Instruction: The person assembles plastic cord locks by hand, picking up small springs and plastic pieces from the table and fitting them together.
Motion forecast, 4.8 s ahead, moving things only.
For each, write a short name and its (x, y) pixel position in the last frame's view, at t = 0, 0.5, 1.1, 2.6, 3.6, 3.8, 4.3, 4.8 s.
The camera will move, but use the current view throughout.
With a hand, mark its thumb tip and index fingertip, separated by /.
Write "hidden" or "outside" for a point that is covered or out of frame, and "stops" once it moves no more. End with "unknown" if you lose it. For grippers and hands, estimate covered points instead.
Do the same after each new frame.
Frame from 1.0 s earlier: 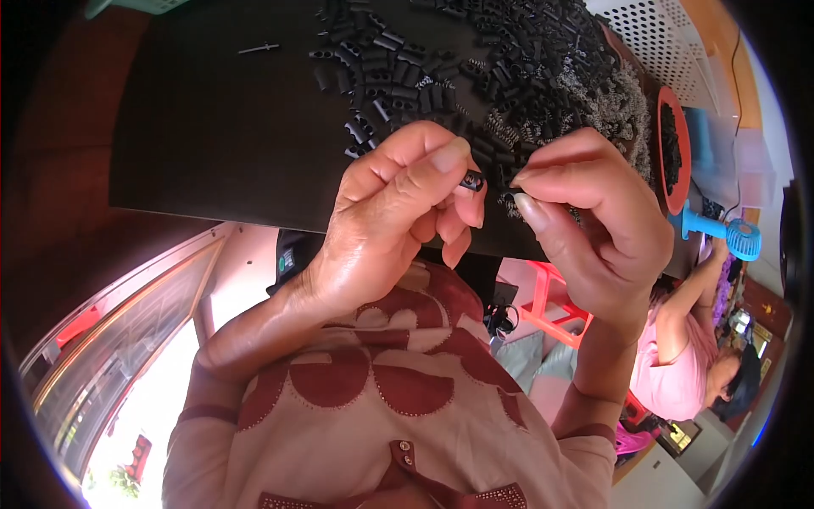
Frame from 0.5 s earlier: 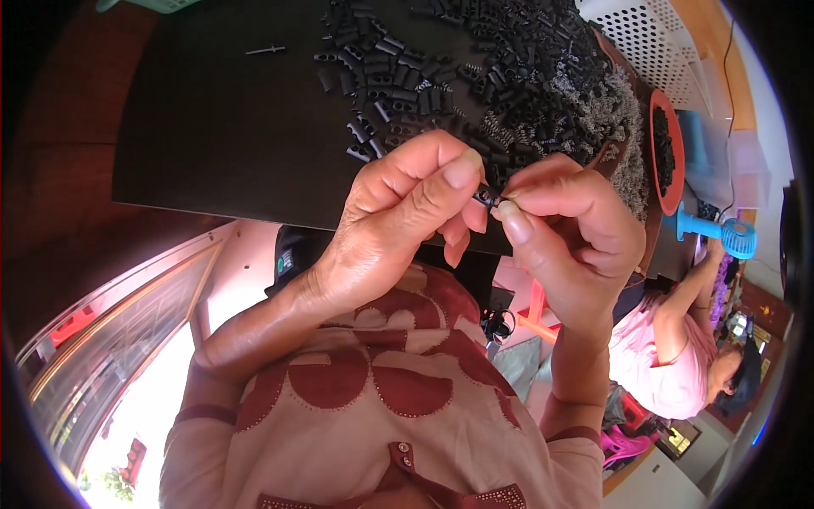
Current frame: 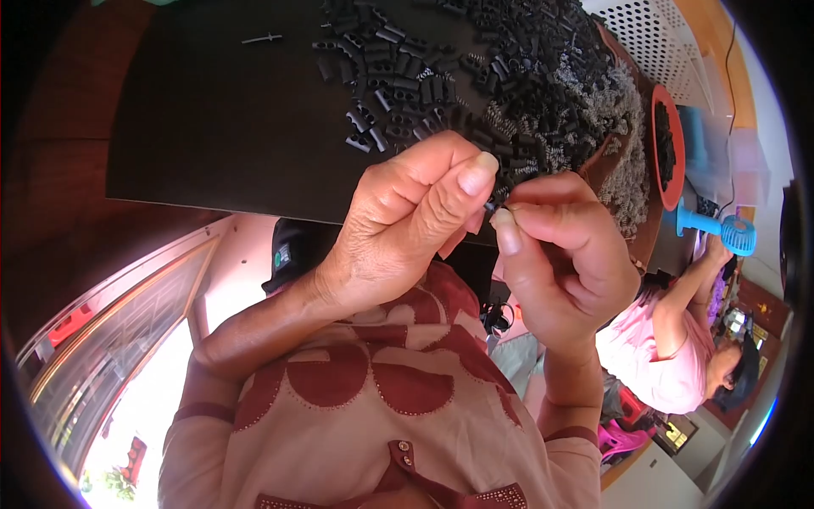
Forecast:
black cord lock barrel: (488, 206) (492, 235) hidden hidden hidden hidden hidden hidden
black cord lock plunger: (500, 207) (507, 233) hidden hidden hidden hidden hidden hidden
black cord lock barrel: hidden hidden hidden hidden (460, 23) (500, 60) (496, 158) (480, 177)
left hand: (478, 168)/(488, 202) (496, 181)/(479, 221) (521, 213)/(476, 257) (527, 221)/(470, 248) (513, 211)/(485, 244) (484, 162)/(489, 213) (470, 139)/(497, 160) (456, 153)/(475, 198)
right hand: (496, 224)/(516, 221) (467, 254)/(495, 171) (472, 238)/(521, 236) (493, 27)/(475, 1) (467, 35)/(473, 21) (511, 75)/(511, 56) (501, 180)/(504, 150) (573, 123)/(571, 105)

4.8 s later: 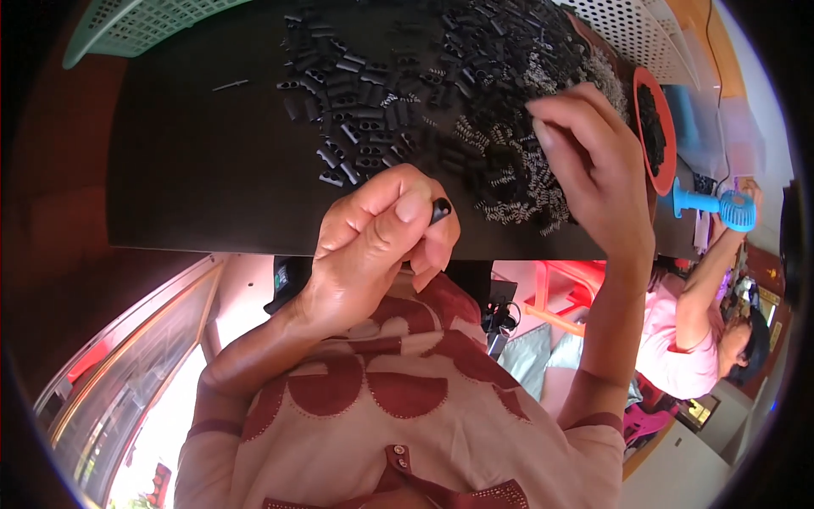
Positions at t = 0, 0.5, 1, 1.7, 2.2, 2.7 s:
black cord lock barrel: (440, 209) (461, 234) (466, 241) (452, 222) (429, 213) (421, 223)
small metal spring: hidden hidden hidden (493, 121) (440, 212) hidden
left hand: (410, 191)/(441, 227) (440, 209)/(457, 233) (448, 225)/(447, 245) (428, 205)/(443, 225) (397, 181)/(429, 217) (388, 191)/(422, 230)
right hand: (544, 129)/(539, 111) (496, 81)/(490, 67) (488, 117)/(483, 103) (507, 136)/(493, 118) (447, 218)/(448, 200) (431, 227)/(433, 210)

